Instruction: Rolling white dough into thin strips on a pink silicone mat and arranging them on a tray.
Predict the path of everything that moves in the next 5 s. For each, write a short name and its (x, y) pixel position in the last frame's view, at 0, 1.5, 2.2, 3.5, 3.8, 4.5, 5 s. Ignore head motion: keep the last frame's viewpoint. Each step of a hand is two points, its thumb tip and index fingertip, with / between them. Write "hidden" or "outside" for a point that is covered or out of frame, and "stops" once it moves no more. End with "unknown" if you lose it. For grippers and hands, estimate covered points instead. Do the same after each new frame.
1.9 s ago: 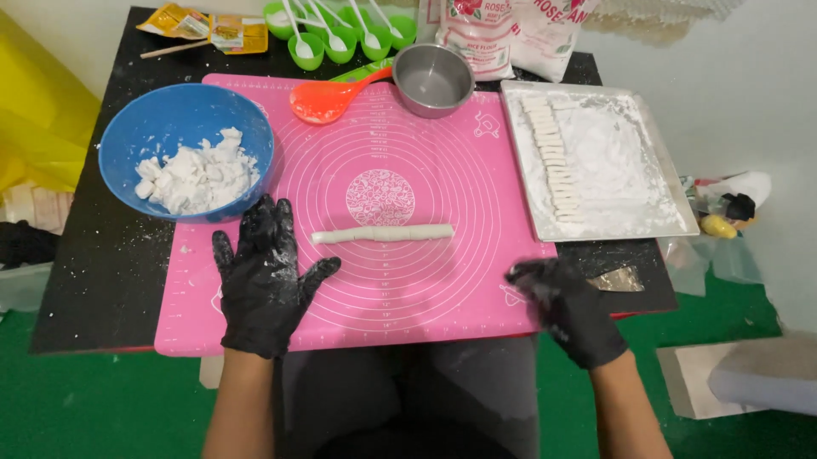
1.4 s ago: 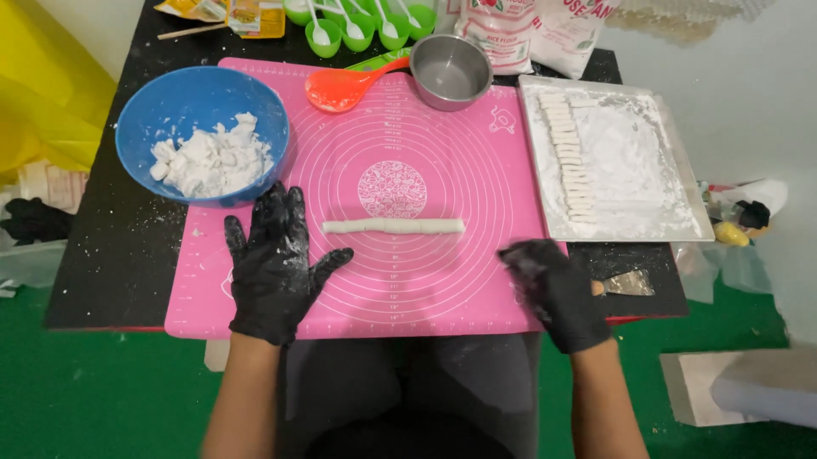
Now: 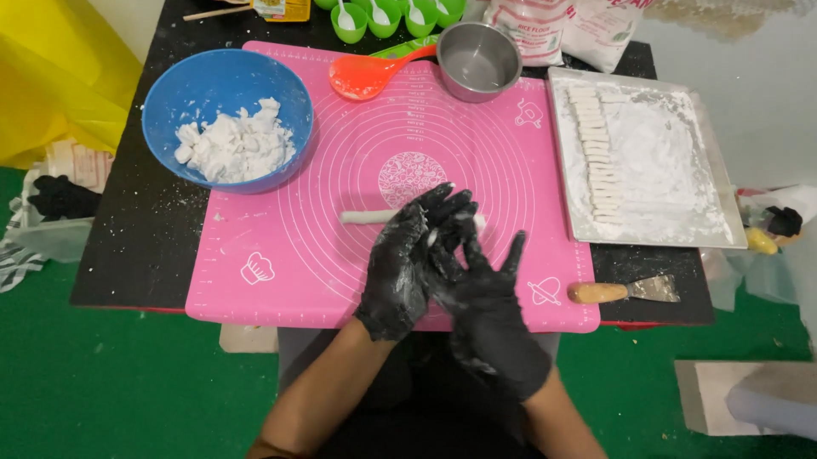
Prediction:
left hand: (425, 206)/(442, 183) (364, 169)/(371, 165) (257, 125)/(200, 70) (530, 266)/(502, 234) (551, 286)/(555, 262) (443, 219)/(436, 192) (452, 204)/(431, 189)
right hand: (440, 292)/(412, 266) (568, 269)/(557, 251) (612, 221)/(549, 158) (508, 173)/(576, 131) (627, 174)/(619, 129) (467, 228)/(458, 197) (469, 236)/(471, 216)

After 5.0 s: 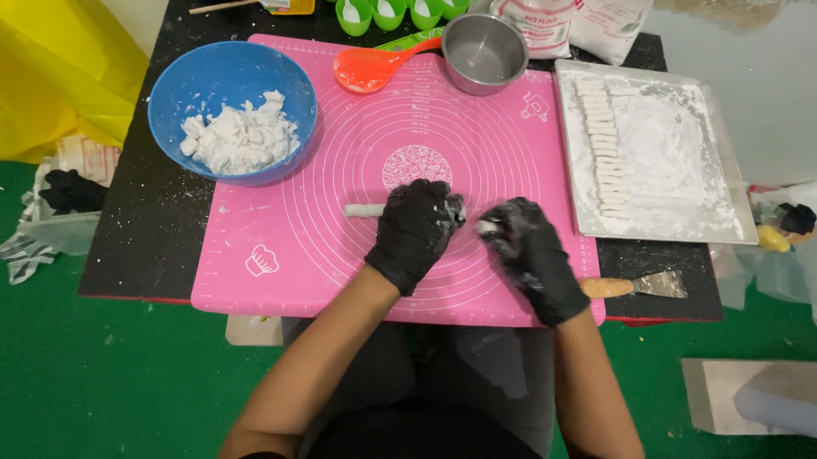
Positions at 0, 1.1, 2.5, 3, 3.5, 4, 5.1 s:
small white dough piece: (488, 227) (517, 241) hidden hidden (491, 237) (487, 238) hidden
left hand: (466, 206)/(444, 190) (477, 248)/(480, 225) (481, 278)/(475, 256) (478, 276)/(471, 259) (472, 282)/(468, 258) (480, 280)/(469, 260) (472, 288)/(471, 263)
right hand: (482, 237)/(484, 218) (509, 253)/(506, 234) (473, 236)/(477, 186) (471, 258)/(482, 206) (463, 311)/(479, 271) (474, 293)/(475, 239) (485, 316)/(488, 256)

